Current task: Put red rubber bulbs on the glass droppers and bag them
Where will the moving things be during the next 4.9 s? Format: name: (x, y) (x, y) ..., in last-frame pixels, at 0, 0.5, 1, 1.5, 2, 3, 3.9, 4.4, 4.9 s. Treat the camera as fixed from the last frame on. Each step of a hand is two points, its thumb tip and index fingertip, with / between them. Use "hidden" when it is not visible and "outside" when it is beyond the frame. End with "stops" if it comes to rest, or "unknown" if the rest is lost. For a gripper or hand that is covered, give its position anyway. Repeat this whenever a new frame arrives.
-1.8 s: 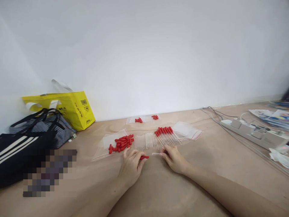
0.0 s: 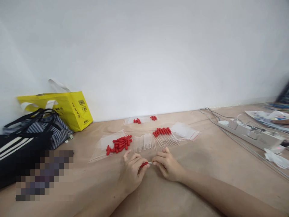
red rubber bulb: (144, 165) (142, 158) (157, 131) hidden hidden hidden hidden hidden hidden
glass dropper tube: (152, 163) (151, 159) (160, 138) hidden hidden hidden hidden hidden hidden
red rubber bulb: hidden hidden hidden hidden (122, 147) (144, 162) (143, 159) (143, 166) (145, 165)
glass dropper tube: hidden hidden hidden hidden hidden (156, 159) (151, 160) (151, 163) (152, 163)
left hand: (148, 164)/(148, 167) (144, 160)/(144, 156) (128, 150)/(126, 149) (127, 149)/(125, 149) (125, 147)/(123, 150) (145, 162)/(146, 162) (144, 160)/(146, 163) (146, 165)/(147, 168) (147, 165)/(149, 168)
right hand: (155, 162)/(153, 166) (157, 159)/(155, 161) (160, 136)/(160, 137) (157, 139)/(158, 141) (158, 141)/(158, 143) (160, 159)/(162, 158) (156, 161)/(153, 165) stops

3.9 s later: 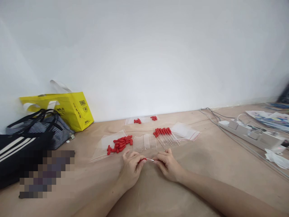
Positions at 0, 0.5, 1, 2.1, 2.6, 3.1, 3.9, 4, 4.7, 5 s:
red rubber bulb: (144, 159) (143, 166) (146, 165) (157, 133) hidden hidden hidden hidden hidden hidden
glass dropper tube: (151, 160) (152, 163) (152, 163) (160, 138) hidden hidden hidden hidden hidden hidden
red rubber bulb: hidden hidden hidden hidden hidden (130, 142) (141, 161) (143, 163) (144, 160) (144, 157)
left hand: (144, 160)/(146, 163) (146, 165)/(147, 168) (147, 165)/(149, 168) (127, 149)/(127, 143) (126, 150)/(126, 145) (130, 145)/(128, 144) (138, 160)/(138, 161) (140, 164)/(140, 165) (145, 160)/(146, 161) (144, 158)/(146, 158)
right hand: (156, 161)/(153, 165) (157, 163)/(153, 166) (156, 162)/(153, 166) (159, 138)/(159, 138) (158, 140)/(158, 141) (156, 141)/(158, 143) (164, 154)/(165, 157) (163, 158)/(165, 160) (160, 158)/(162, 159) (159, 155)/(158, 158)

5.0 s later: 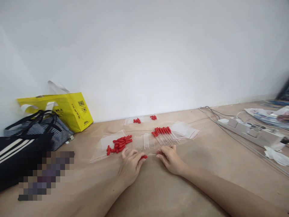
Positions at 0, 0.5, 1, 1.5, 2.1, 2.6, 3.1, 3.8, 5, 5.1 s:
red rubber bulb: (144, 157) (142, 157) (144, 163) (146, 164) (145, 149) (157, 130) (156, 132) hidden hidden hidden
glass dropper tube: (154, 155) (151, 158) (152, 162) (152, 162) (154, 154) (161, 136) hidden hidden hidden hidden
red rubber bulb: hidden hidden hidden hidden hidden hidden hidden hidden (121, 163) (126, 158)
left hand: (144, 158)/(146, 158) (144, 157)/(146, 159) (147, 163)/(148, 166) (148, 164)/(148, 168) (139, 155)/(140, 149) (123, 148)/(122, 144) (122, 147)/(121, 145) (122, 146)/(119, 148) (122, 161)/(119, 163) (127, 158)/(126, 162)
right hand: (159, 154)/(158, 157) (155, 159)/(153, 161) (156, 161)/(154, 164) (155, 161)/(153, 165) (159, 155)/(156, 155) (162, 136)/(161, 135) (158, 137)/(159, 137) (154, 139)/(156, 141) (163, 153)/(160, 155) (163, 153)/(160, 155)

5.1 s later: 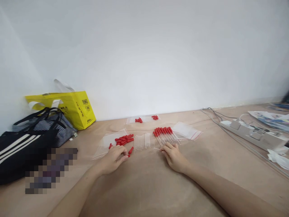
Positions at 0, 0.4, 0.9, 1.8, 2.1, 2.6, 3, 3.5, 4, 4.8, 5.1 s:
red rubber bulb: (128, 156) (146, 162) (145, 157) (148, 163) (148, 164) (147, 161) (167, 127) (170, 129) hidden hidden hidden
glass dropper tube: (159, 149) (156, 155) (154, 157) (154, 162) (154, 163) (154, 160) (171, 135) hidden hidden hidden hidden
red rubber bulb: (131, 151) (131, 151) (131, 151) (131, 151) (131, 151) (131, 151) (131, 151) (132, 148) (131, 149) (138, 155) (144, 159)
glass dropper tube: hidden hidden hidden hidden hidden hidden hidden hidden hidden (155, 137) (160, 151)
left hand: (129, 156)/(127, 160) (148, 164)/(150, 162) (146, 158)/(147, 159) (149, 164)/(149, 166) (149, 164)/(150, 167) (148, 162)/(151, 163) (135, 151)/(135, 143) (132, 150)/(130, 151) (129, 150)/(129, 151) (136, 156)/(137, 157) (144, 161)/(147, 159)
right hand: (164, 152)/(160, 154) (161, 156)/(160, 158) (159, 158)/(155, 160) (159, 161)/(156, 165) (157, 162)/(156, 166) (158, 161)/(155, 164) (172, 137)/(169, 137) (170, 133)/(170, 134) (156, 137)/(157, 140) (158, 141)/(158, 142) (166, 154)/(161, 154)

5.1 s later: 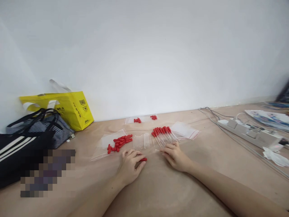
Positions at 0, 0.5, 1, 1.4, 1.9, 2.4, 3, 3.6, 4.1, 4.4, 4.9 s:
red rubber bulb: (143, 160) (145, 156) (145, 158) (148, 164) (147, 161) (146, 157) (162, 130) hidden hidden hidden hidden
glass dropper tube: (159, 151) (153, 156) (151, 159) (154, 164) (154, 161) (154, 158) (164, 135) hidden hidden hidden hidden
red rubber bulb: hidden hidden hidden hidden hidden hidden hidden hidden (120, 144) (138, 155) (144, 160)
left hand: (144, 161)/(147, 160) (145, 158)/(147, 159) (147, 160)/(148, 162) (149, 165)/(150, 168) (149, 163)/(149, 163) (145, 162)/(145, 152) (124, 148)/(122, 144) (121, 145)/(120, 146) (120, 144)/(120, 146) (135, 155)/(135, 156) (144, 160)/(145, 161)
right hand: (165, 154)/(160, 154) (158, 158)/(152, 157) (158, 162)/(151, 162) (160, 164)/(154, 166) (157, 161)/(152, 161) (158, 158)/(157, 159) (165, 135)/(165, 136) (153, 139)/(155, 140) (156, 142)/(157, 142) (163, 155)/(164, 155) (159, 158)/(161, 157)

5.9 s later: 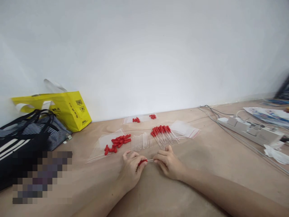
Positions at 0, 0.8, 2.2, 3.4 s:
left hand: (145, 161)/(146, 163) (148, 164)/(149, 168) (124, 142)/(124, 141) (143, 161)/(144, 162)
right hand: (157, 160)/(154, 164) (156, 163)/(154, 166) (154, 136)/(155, 138) (164, 155)/(161, 157)

